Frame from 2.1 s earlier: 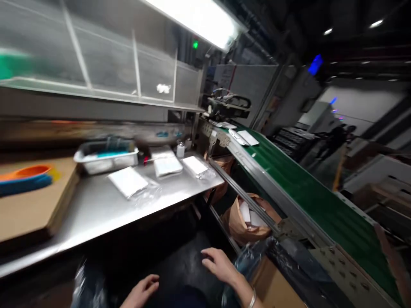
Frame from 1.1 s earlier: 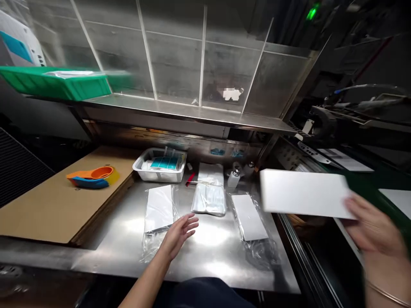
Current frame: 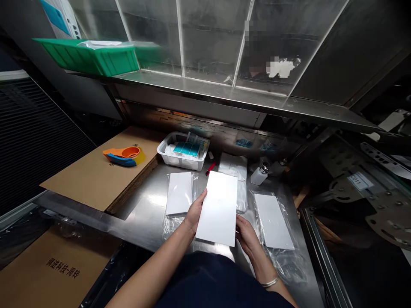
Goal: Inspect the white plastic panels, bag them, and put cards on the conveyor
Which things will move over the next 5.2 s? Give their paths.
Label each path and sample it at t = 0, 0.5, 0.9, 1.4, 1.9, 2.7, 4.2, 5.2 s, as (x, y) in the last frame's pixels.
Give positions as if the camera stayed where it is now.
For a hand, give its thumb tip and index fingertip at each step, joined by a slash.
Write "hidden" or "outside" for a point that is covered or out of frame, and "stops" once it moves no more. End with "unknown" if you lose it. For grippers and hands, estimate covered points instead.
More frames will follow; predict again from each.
white plastic panel: (218, 208) (213, 203) (245, 197) (224, 192) (223, 200) (216, 209) (209, 207) (188, 193)
left hand: (207, 190)/(225, 197) (203, 188)/(217, 192) (248, 247)/(235, 198) (211, 196)/(215, 193) (203, 197)/(207, 195) (209, 201)/(208, 192) (216, 239)/(207, 196) (171, 182)/(188, 183)
right hand: (231, 217)/(229, 216) (235, 208)/(225, 212) unknown

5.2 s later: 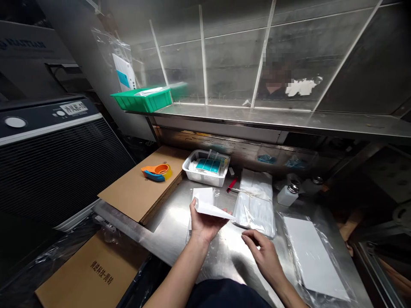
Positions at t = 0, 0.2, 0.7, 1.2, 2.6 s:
white plastic panel: (212, 210) (213, 222) (232, 248) (246, 264) (260, 226)
clear plastic bag: hidden hidden (253, 200) (255, 202) (266, 222)
left hand: (195, 197)/(211, 200) (207, 208)/(219, 209) (228, 236)/(240, 239) (248, 254)/(252, 254) (236, 229)/(255, 230)
right hand: (244, 236)/(243, 240) (254, 227)/(253, 226) (262, 226)/(256, 227) (258, 219)/(260, 220) (264, 213)/(258, 217)

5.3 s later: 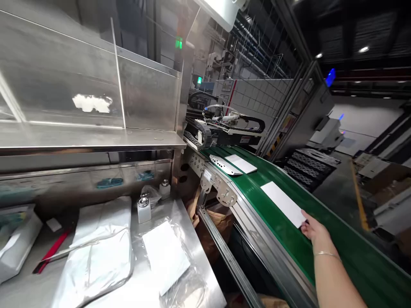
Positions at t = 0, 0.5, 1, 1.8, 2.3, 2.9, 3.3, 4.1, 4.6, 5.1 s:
white plastic panel: (283, 204) (211, 208) outside outside outside (125, 292) outside outside outside outside
right hand: (300, 210)/(307, 216) (225, 225)/(226, 220) outside outside/(87, 303) (137, 273)/(132, 275) (126, 289)/outside outside/(107, 305) outside outside (88, 296)/(92, 284)

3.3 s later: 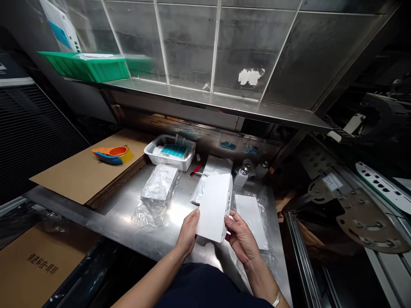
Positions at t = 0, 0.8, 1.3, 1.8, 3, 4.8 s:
white plastic panel: (215, 207) (208, 218) (206, 225) (208, 230) (191, 202) (173, 204)
left hand: (201, 209)/(207, 206) (195, 209)/(201, 203) (209, 221)/(197, 199) (209, 225)/(197, 203) (190, 196)/(184, 187) (159, 200)/(176, 195)
right hand: (227, 216)/(225, 212) (213, 229)/(213, 227) (223, 213)/(216, 213) (222, 199)/(221, 195) (218, 216)/(227, 195) (197, 223)/(194, 226)

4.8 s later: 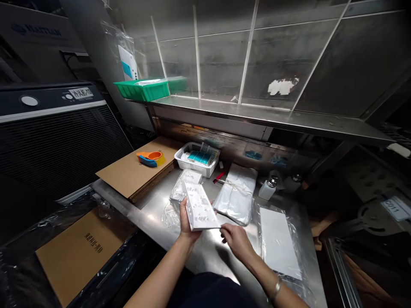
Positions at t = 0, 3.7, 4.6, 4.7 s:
white plastic panel: (200, 206) (283, 242) stops
white plastic panel: hidden outside (239, 244) (238, 238)
left hand: (190, 201)/(203, 198) (236, 231)/(238, 230) (223, 211)/(240, 217) (222, 209)/(239, 216)
right hand: (223, 229)/(219, 231) outside (271, 210)/(263, 209) (269, 216)/(261, 216)

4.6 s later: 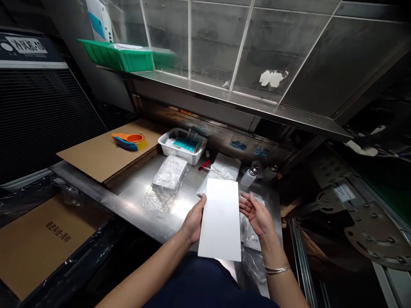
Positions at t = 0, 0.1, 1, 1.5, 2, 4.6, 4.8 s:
white plastic panel: (221, 219) (220, 215) (234, 209) (222, 198) (216, 210) (189, 185) (187, 184)
left hand: (206, 195)/(221, 201) (206, 193)/(220, 200) (244, 257)/(229, 203) (212, 204)/(214, 195) (193, 201)/(198, 198) (189, 186)/(205, 188) (176, 182)/(197, 176)

